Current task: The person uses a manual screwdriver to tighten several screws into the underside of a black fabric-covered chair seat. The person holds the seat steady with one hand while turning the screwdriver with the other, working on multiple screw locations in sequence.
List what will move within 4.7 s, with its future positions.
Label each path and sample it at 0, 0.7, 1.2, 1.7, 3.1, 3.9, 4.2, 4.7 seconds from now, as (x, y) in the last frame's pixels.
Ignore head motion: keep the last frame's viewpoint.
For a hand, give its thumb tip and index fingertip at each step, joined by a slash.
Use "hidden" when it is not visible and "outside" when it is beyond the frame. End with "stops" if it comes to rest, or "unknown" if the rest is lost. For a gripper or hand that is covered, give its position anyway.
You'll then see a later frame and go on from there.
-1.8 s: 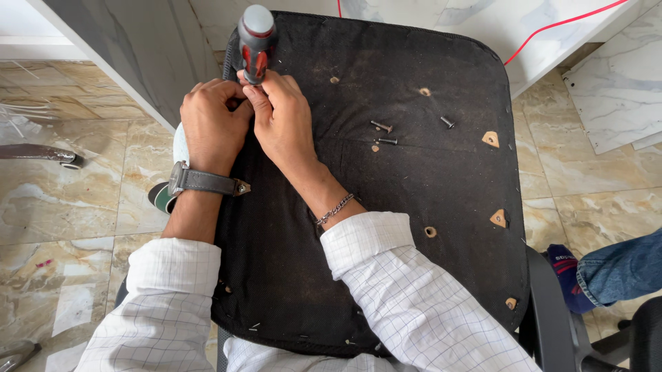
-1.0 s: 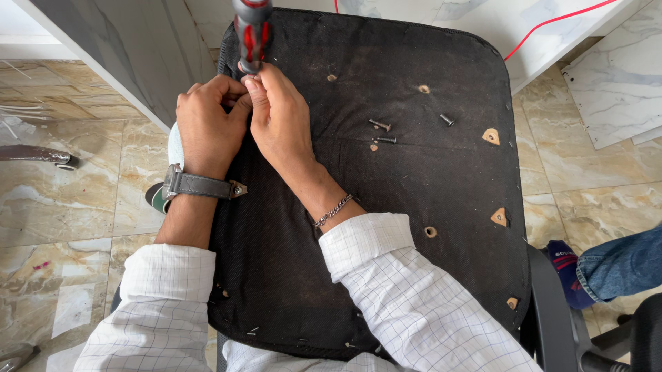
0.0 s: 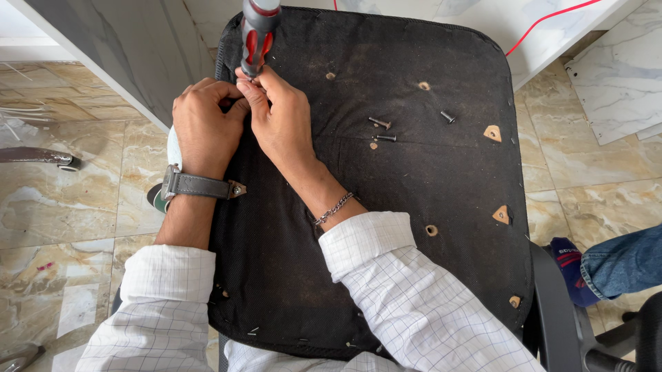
red and grey screwdriver: (257, 43) (246, 45) (255, 40) (245, 43) (245, 36) (259, 46) (242, 39) (253, 40)
right hand: (239, 81)/(240, 73) (239, 82)/(239, 79) (240, 76)/(241, 73) (239, 79)/(236, 72) (243, 79)/(234, 72) (237, 81)/(253, 87) (236, 79)/(236, 76) (236, 80)/(239, 75)

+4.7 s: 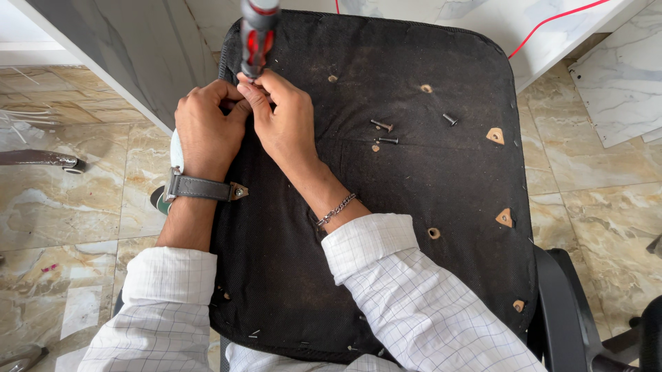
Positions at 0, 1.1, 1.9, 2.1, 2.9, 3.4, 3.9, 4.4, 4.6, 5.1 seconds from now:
red and grey screwdriver: (257, 45) (259, 37) (251, 56) (246, 47) (250, 47) (249, 49) (254, 38) (250, 47) (254, 42) (247, 58)

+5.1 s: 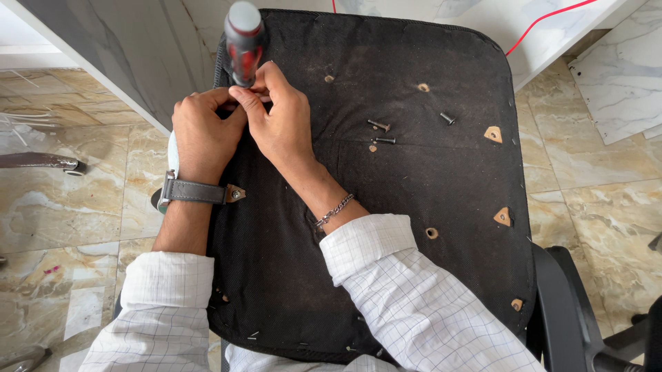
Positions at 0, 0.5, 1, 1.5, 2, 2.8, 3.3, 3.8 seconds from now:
red and grey screwdriver: (243, 58) (249, 68) (250, 60) (239, 58) (244, 71) (252, 77) (275, 78) (284, 76)
black fabric-covered chair seat: (367, 181) (369, 178) (369, 178) (369, 179) (373, 171) (368, 170) (366, 167) (370, 172)
metal screw: hidden hidden hidden hidden hidden hidden (236, 104) (253, 108)
left hand: (245, 97)/(239, 97) (245, 99)/(238, 102) (247, 97)/(236, 97) (242, 99)/(236, 93) (233, 107)/(229, 106) (226, 118)/(196, 108) (225, 118)/(191, 100) (234, 123)/(200, 115)
right hand: (232, 86)/(246, 89) (229, 89)/(237, 87) (231, 90)/(237, 86) (230, 86)/(234, 84) (224, 93)/(230, 91) (226, 96)/(227, 94) (236, 91)/(236, 101) (251, 90)/(249, 92)

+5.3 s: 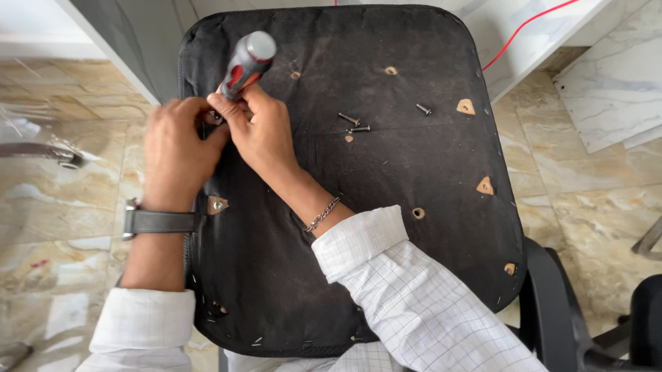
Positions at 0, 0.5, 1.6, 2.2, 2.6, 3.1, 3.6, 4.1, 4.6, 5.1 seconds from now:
red and grey screwdriver: (241, 74) (232, 70) (247, 67) (197, 25) (188, 32) (181, 38) (200, 19) (185, 35) (174, 43) (209, 32)
black fabric-covered chair seat: (345, 167) (350, 166) (357, 164) (358, 165) (362, 160) (361, 162) (359, 162) stops
left hand: (225, 126)/(211, 115) (214, 109)/(208, 112) (229, 99)/(221, 103) (211, 90)/(164, 53) (216, 97)/(182, 62) (214, 100)/(199, 81) (201, 91)/(179, 53) (193, 60)/(202, 50) (188, 74)/(188, 69) (208, 85)/(212, 79)
right hand: (213, 99)/(223, 101) (204, 93)/(214, 83) (225, 93)/(227, 70) (207, 81)/(207, 79) (208, 88)/(216, 91) (205, 90)/(209, 89) (207, 91)/(221, 91) (201, 104)/(205, 91) (201, 92)/(211, 97) (217, 93)/(212, 81)

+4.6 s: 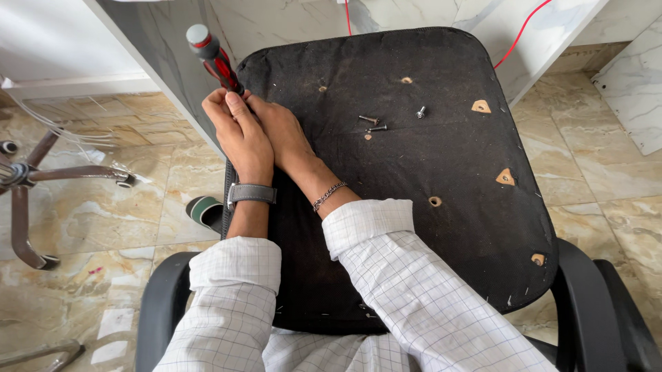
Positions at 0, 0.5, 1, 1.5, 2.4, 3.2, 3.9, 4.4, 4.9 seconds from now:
red and grey screwdriver: (219, 68) (246, 59) (228, 59) (227, 61) (200, 65) (204, 62) (246, 60) (232, 63) (232, 62)
black fabric-covered chair seat: (373, 163) (372, 165) (375, 166) (375, 164) (356, 171) (378, 164) (372, 160) stops
left hand: (229, 91)/(229, 89) (244, 102)/(248, 97) (246, 100)/(244, 96) (249, 99)/(245, 96) (238, 91)/(239, 94) (248, 91)/(242, 101) (254, 91)/(248, 94) (251, 90)/(243, 93) (253, 90)/(247, 98)
right hand: (238, 108)/(247, 113) (251, 108)/(247, 99) (248, 109)/(248, 106) (248, 108)/(251, 110) (242, 107)/(251, 108) (262, 116)/(266, 116) (258, 117)/(259, 117) (257, 114)/(257, 113) (259, 112)/(260, 113)

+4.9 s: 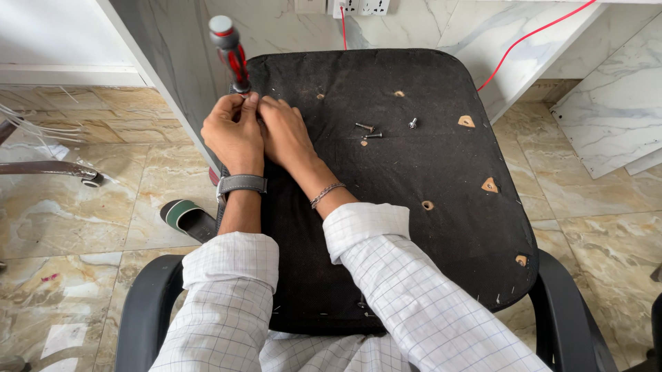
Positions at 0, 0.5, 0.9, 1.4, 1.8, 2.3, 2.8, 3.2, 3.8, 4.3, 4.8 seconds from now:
red and grey screwdriver: (235, 64) (241, 61) (261, 75) (261, 92) (262, 90) (334, 100) (448, 101) (454, 104) (442, 90) (479, 79) (473, 82)
dark metal screw: (373, 135) (373, 135) (373, 135) (373, 135) (373, 135) (372, 139) (371, 142) (362, 142) (380, 137) (378, 134) (386, 145)
left hand: (253, 93)/(246, 100) (247, 97)/(253, 99) (251, 108)/(248, 105) (250, 109)/(252, 102) (260, 111)/(257, 105) (325, 133)/(316, 121) (370, 148)/(366, 136) (346, 125)/(345, 125) (378, 142)/(372, 137) (382, 142)/(376, 135) (392, 153)/(382, 146)
right hand: (256, 115)/(257, 116) (266, 96)/(268, 72) (247, 90)/(266, 85) (240, 106)/(258, 93) (248, 105)/(260, 102) (332, 104)/(331, 108) (407, 116)/(395, 127) (403, 119)/(384, 132) (398, 109)/(386, 124) (429, 92)/(407, 107) (417, 109)/(406, 124)

